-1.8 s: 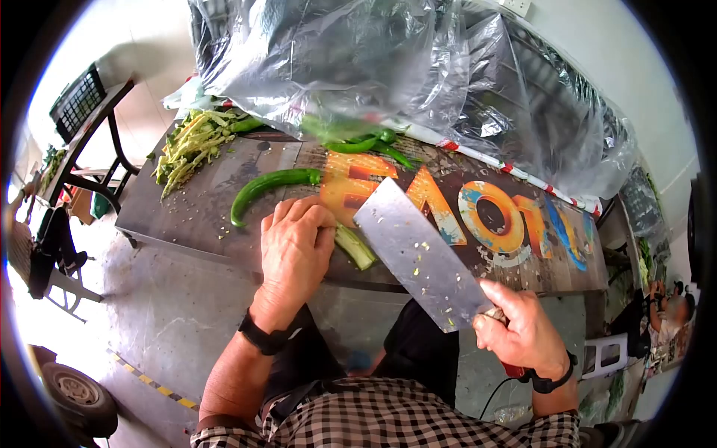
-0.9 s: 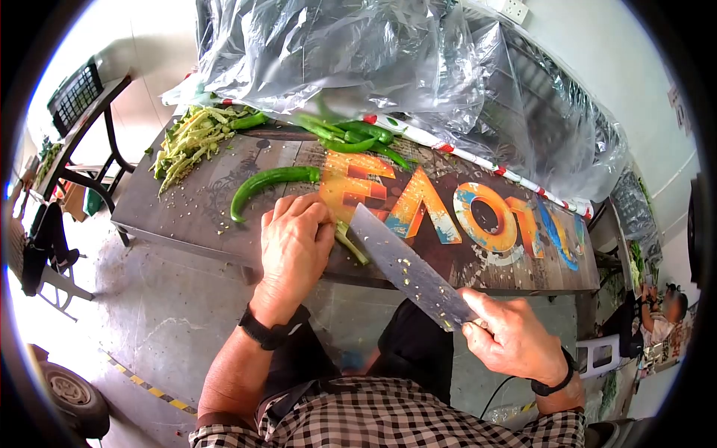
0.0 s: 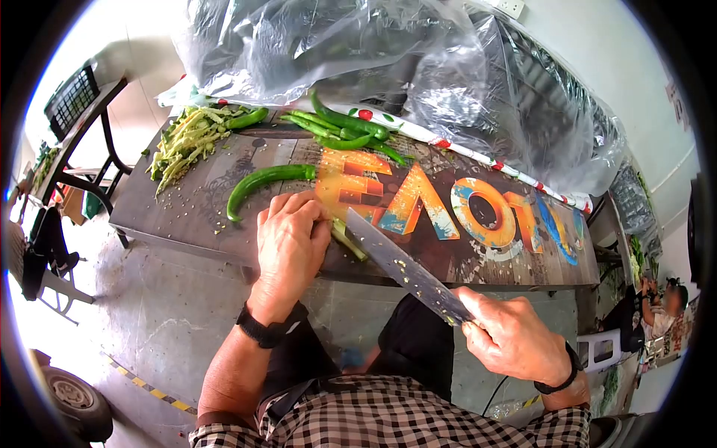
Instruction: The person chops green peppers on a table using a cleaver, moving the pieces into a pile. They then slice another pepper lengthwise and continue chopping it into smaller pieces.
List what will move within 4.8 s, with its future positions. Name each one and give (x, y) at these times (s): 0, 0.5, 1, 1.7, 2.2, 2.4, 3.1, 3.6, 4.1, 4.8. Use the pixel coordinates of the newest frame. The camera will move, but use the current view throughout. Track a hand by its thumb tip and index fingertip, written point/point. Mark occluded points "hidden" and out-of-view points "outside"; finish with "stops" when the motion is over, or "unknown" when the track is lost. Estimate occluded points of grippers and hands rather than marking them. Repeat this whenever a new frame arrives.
steel cleaver with red handle: (408, 269) (408, 268) (408, 269) (388, 269) (427, 262) (440, 267) (419, 288) (419, 287) (478, 268) (512, 233)
split green pepper half: (344, 239) (345, 237) (346, 236) (355, 234) (355, 234) (358, 235) (350, 212) (350, 212) (369, 212) (406, 217)
pale pepper core strip: hidden hidden hidden hidden (345, 217) (354, 213) (335, 191) hidden hidden hidden
left hand: (322, 225)/(323, 219) (323, 225)/(322, 220) (322, 226)/(322, 218) (317, 230)/(324, 216) (323, 224)/(324, 219) (323, 222)/(323, 214) (319, 199)/(314, 190) (193, 133)/(192, 108) (332, 217)/(338, 205) (361, 198)/(373, 176)
right hand: (465, 330)/(456, 292) (467, 328)/(455, 292) (464, 331)/(454, 294) (454, 336)/(443, 297) (470, 319)/(465, 285) (480, 329)/(470, 291) (461, 332)/(442, 311) (463, 329)/(443, 313) (509, 320)/(495, 297) (531, 284)/(513, 265)

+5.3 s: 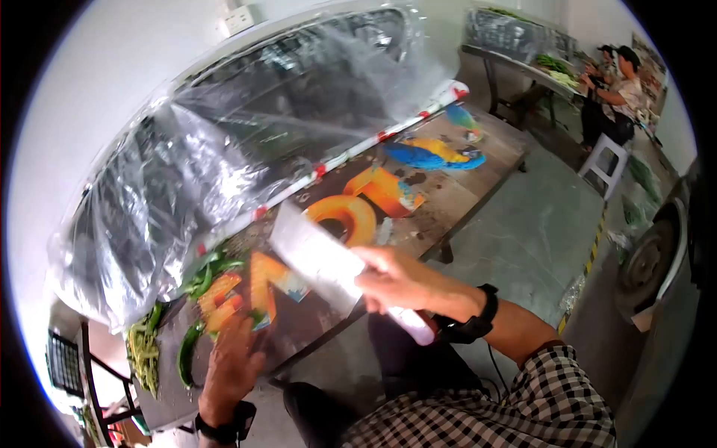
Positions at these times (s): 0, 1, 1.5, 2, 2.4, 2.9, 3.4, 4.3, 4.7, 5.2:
steel cleaver with red handle: (322, 258) (256, 301) (247, 298) (233, 303) (234, 319) (228, 314) (238, 299) (228, 306) (238, 316) (210, 318)
split green pepper half: (251, 318) (237, 341) (234, 333) (231, 334) (230, 337) stops
left hand: (259, 355)/(251, 319) (277, 352)/(267, 326) (273, 339)/(264, 317) (271, 337)/(262, 319) (267, 336)/(260, 321) stops
right hand: (356, 280)/(341, 269) (316, 300)/(288, 285) (304, 293)/(302, 286) (292, 296)/(290, 289) (288, 310)/(286, 304) (276, 307)/(275, 301) (295, 297)/(289, 289) (279, 301)/(275, 293) (287, 309)/(285, 300) (255, 311)/(257, 307)

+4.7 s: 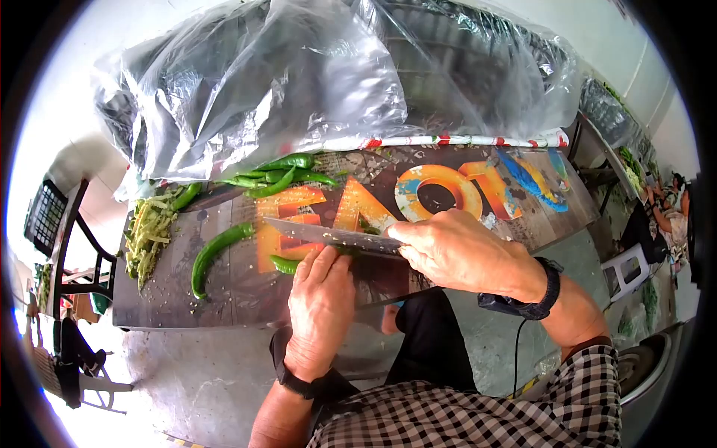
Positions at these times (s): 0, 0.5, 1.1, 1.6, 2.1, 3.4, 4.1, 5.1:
steel cleaver with red handle: (338, 237) (297, 226) (337, 237) (308, 232) (345, 227) (329, 241) (326, 249) (317, 250)
left hand: (342, 274)/(345, 255) (343, 275)/(346, 256) (343, 281)/(346, 259) (341, 278)/(344, 259) (339, 282)/(342, 259) (326, 290)/(332, 271) (328, 289)/(333, 269) (322, 287)/(329, 267)
right hand: (407, 254)/(410, 243) (365, 241)/(368, 237) (408, 254)/(411, 247) (378, 249)/(377, 242) (412, 246)/(410, 236) (402, 255)/(404, 253) (400, 270)/(401, 263) (391, 269)/(391, 261)

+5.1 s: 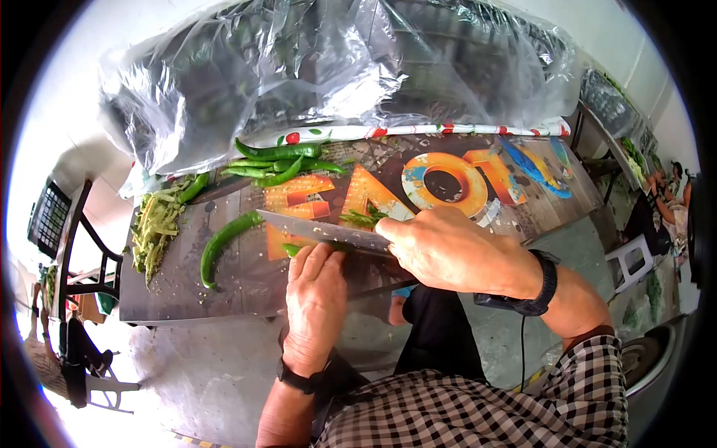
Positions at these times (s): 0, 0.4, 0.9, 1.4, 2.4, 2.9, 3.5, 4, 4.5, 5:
steel cleaver with red handle: (328, 233) (285, 222) (334, 221) (301, 229) (333, 219) (333, 227) (314, 232) (325, 208) (312, 232) (268, 223)
split green pepper half: (317, 248) (307, 247) (321, 248) (310, 245) (333, 252) (330, 250) (325, 249) stops
right hand: (402, 250)/(401, 243) (354, 245)/(356, 236) (407, 244)/(408, 236) (374, 255)/(373, 241) (401, 242)/(401, 232) (403, 246)/(406, 243) (384, 244)/(390, 240) (391, 225)/(390, 220) (384, 252)/(387, 244) (331, 244)/(331, 234)

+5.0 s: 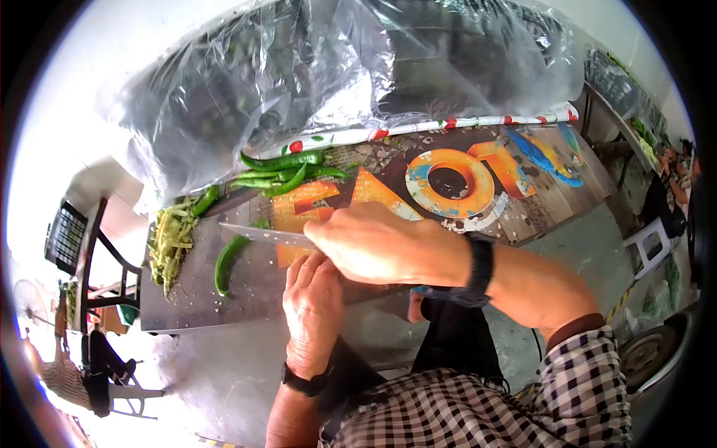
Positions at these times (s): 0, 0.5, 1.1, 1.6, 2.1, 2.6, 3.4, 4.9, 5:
steel cleaver with red handle: (272, 234) (315, 227) (281, 244) (322, 244) (335, 211) (308, 240) (291, 239) (286, 250) (276, 248)
split green pepper half: (329, 255) (328, 256) (322, 256) (324, 259) (326, 261) (317, 258) stops
left hand: (331, 274)/(335, 260) (327, 279)/(332, 263) (326, 278)/(330, 262) (327, 280)/(331, 267) (323, 285)/(327, 270) (314, 286)/(315, 267) (312, 282)/(313, 266) stops
right hand: (334, 250)/(334, 241) (386, 237)/(390, 235) (352, 252)/(352, 244) (394, 250)/(391, 246) (399, 226)/(404, 217) (381, 250)/(386, 245) (358, 251)/(363, 248) (368, 270)/(365, 257) (355, 269)/(353, 256)

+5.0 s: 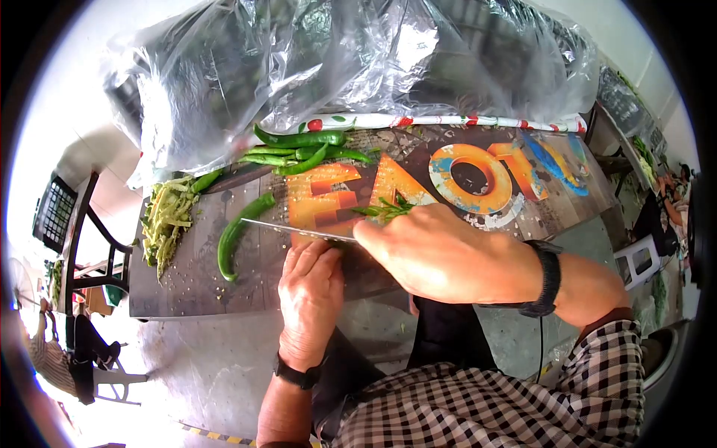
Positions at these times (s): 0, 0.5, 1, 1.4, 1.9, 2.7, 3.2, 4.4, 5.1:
steel cleaver with red handle: (303, 231) (313, 227) (337, 223) (322, 220) (333, 221) (318, 221) (312, 221) (321, 225) (307, 218)
left hand: (333, 266)/(336, 251) (334, 265)/(338, 254) (333, 263)/(338, 250) (335, 262)/(340, 251) (335, 263)/(337, 250) (330, 270)/(335, 253) (319, 267)/(323, 250) stops
right hand: (390, 258)/(388, 244) (389, 253)/(393, 242) (410, 240)/(416, 239) (388, 243)/(392, 232) (398, 237)/(401, 230) (387, 235)/(393, 233) (384, 240)/(390, 231) (389, 244)/(398, 233) (371, 236)/(378, 225)

